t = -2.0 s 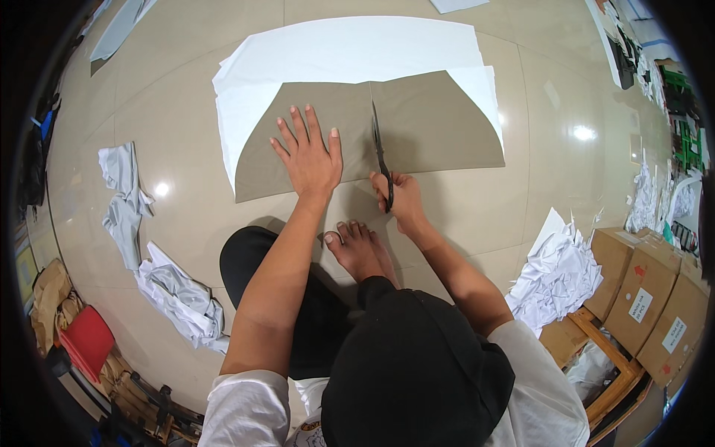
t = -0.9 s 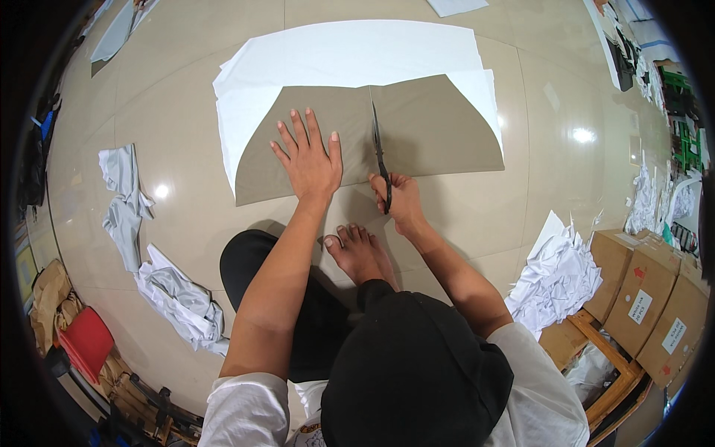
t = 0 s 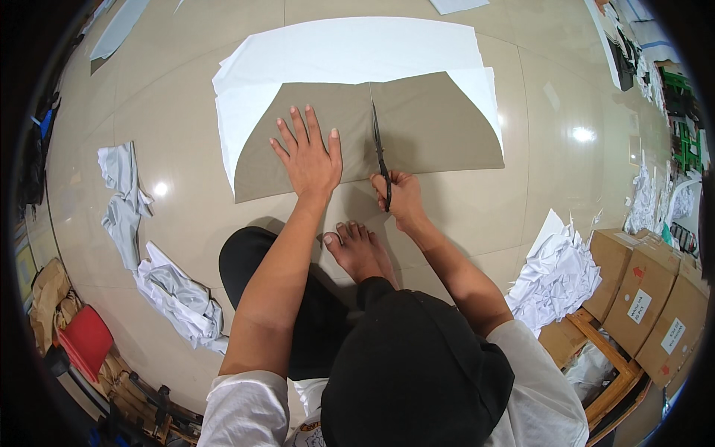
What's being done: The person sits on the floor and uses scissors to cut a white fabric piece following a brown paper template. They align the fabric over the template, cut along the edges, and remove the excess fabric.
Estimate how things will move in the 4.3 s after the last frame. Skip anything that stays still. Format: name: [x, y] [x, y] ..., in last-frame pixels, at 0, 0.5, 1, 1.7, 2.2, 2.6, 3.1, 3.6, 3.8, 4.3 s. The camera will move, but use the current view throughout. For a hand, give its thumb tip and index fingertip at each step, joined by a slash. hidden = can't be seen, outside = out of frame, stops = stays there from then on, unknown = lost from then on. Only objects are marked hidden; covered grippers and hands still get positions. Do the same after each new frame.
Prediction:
black tailor scissors: [381, 160] [382, 158] [380, 148] [379, 147] [380, 148] [379, 139] [379, 133] stops
right hand: [372, 176]/[379, 188] [371, 172]/[379, 187] [370, 160]/[378, 175] [369, 160]/[377, 173] [370, 162]/[377, 173] [371, 152]/[380, 168] [369, 146]/[378, 160] stops

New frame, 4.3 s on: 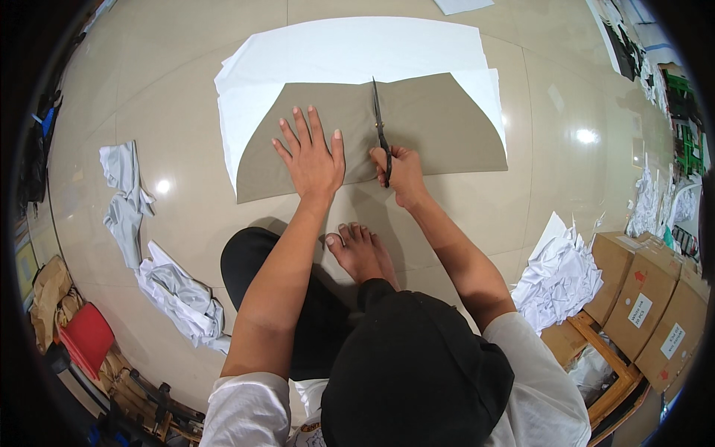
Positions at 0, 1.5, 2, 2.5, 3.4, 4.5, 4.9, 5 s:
black tailor scissors: [381, 133] [379, 109] [378, 95] [375, 77] [391, 52] [501, 228] [497, 231] [494, 231]
white fabric piece: [295, 56] [295, 56] [295, 56] [295, 56] [295, 56] [190, 95] stops
brown template piece: [328, 117] [328, 117] [328, 117] [328, 117] [328, 117] [225, 164] [221, 173] [221, 173]
right hand: [372, 151]/[380, 162] [370, 123]/[376, 140] [368, 110]/[374, 124] [362, 86]/[370, 102] [378, 59]/[386, 75] [482, 240]/[501, 250] [476, 247]/[492, 254] [476, 250]/[489, 253]

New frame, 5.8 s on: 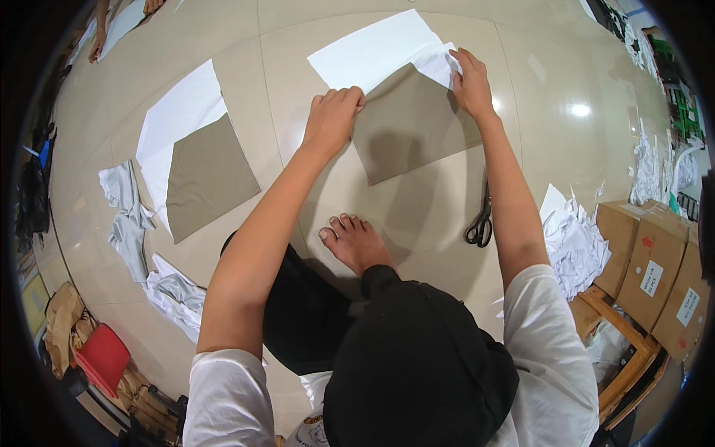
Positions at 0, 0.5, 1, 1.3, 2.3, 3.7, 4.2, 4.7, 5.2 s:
long white fabric piece: [378, 53] [360, 58] [355, 129] [340, 130] [335, 136] [184, 34] [342, 139] [351, 205] [340, 116]
brown template piece: [410, 125] [372, 131] [396, 161] [379, 168] [304, 169] hidden [317, 78] [341, 137] hidden
left hand: [357, 107]/[356, 104] [308, 109]/[313, 92] [323, 156]/[317, 155] [287, 207]/[291, 190] [257, 101]/[228, 93] [141, 79]/[105, 41] [285, 166]/[296, 146] [281, 215]/[284, 209] [277, 104]/[275, 107]
right hand: [453, 72]/[452, 51] [433, 90]/[436, 86] [348, 249]/[343, 243] [365, 67]/[371, 43] [405, 208]/[419, 203] outside [389, 141]/[388, 112] [421, 196]/[422, 171] [401, 105]/[415, 92]

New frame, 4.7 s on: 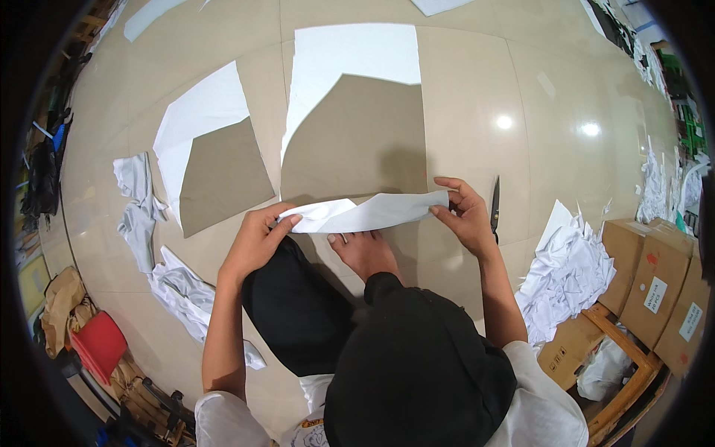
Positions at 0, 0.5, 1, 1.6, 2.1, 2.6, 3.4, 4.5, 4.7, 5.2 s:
long white fabric piece: [363, 210] [356, 124] stops
left hand: [294, 215]/[297, 210] [296, 109]/[294, 112] [300, 117]/[289, 104] [299, 149]/[277, 132] [293, 174]/[274, 154] [294, 176]/[276, 156] [292, 176]/[275, 157] [289, 166]/[269, 151] [289, 168]/[269, 154] [306, 163]/[303, 147]
right hand: [432, 206]/[433, 181] [416, 117]/[429, 104] [421, 115]/[435, 108] [413, 142]/[433, 129] [417, 163]/[433, 151] [419, 165]/[433, 154] stops

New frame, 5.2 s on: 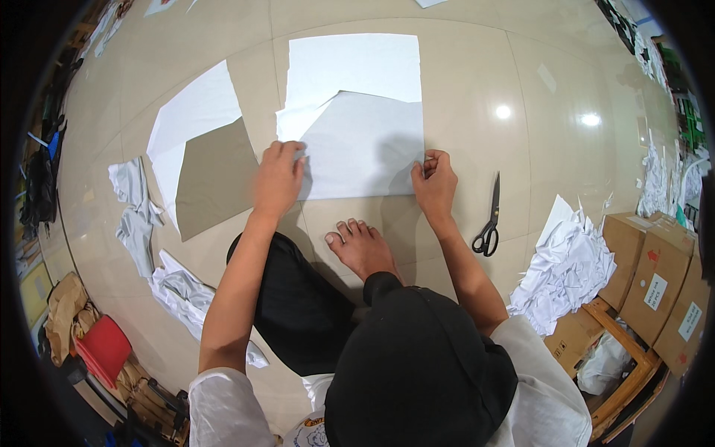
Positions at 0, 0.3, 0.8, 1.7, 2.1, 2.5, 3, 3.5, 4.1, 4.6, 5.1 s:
long white fabric piece: [353, 120] [353, 120] [354, 120] [353, 119] [352, 119] [359, 118] [355, 118] [353, 117] [380, 113] [384, 123] [392, 124]
left hand: [300, 163]/[297, 147] [317, 131]/[322, 107] [318, 107]/[322, 88] [313, 86]/[311, 84] [312, 88]/[310, 81] [343, 118]/[331, 95] [342, 124]/[320, 100] [382, 157]/[346, 133] [362, 145]/[360, 109] [368, 151]/[373, 116] [380, 147]/[384, 113]
right hand: [417, 164]/[428, 155] [416, 164]/[426, 154] [415, 164]/[426, 154] [415, 165]/[426, 156] [414, 165]/[426, 155] [419, 164]/[431, 154] [420, 161]/[432, 152] [402, 51]/[415, 28] [466, 110]/[477, 108] [471, 157]/[484, 152] [409, 163]/[422, 131]

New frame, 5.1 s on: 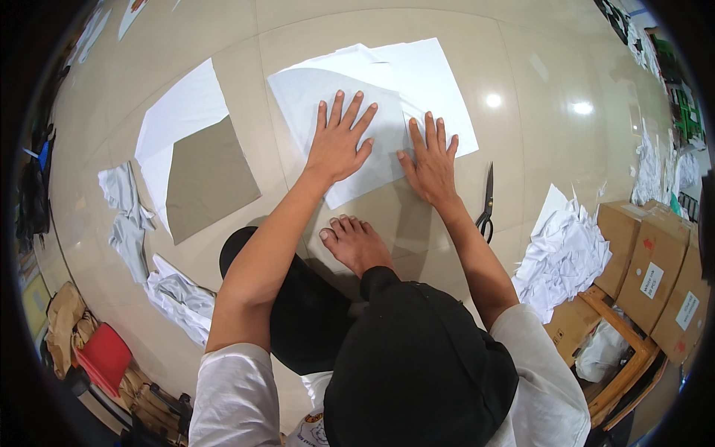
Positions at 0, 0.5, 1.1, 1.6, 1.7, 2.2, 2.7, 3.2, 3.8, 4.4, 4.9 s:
black tailor scissors: [488, 206] [488, 206] [488, 206] [488, 208] [486, 207] [458, 229] [442, 215] [439, 212] stops
left hand: [371, 140]/[374, 105] [371, 145]/[376, 110] [390, 145]/[393, 109] [353, 126]/[330, 94] stops
right hand: [400, 155]/[413, 122] [416, 133]/[439, 104] [430, 141]/[454, 115] [476, 236]/[488, 225] [476, 235]/[487, 225] [455, 243]/[462, 252] [440, 231]/[453, 240] [438, 229]/[450, 238] stops

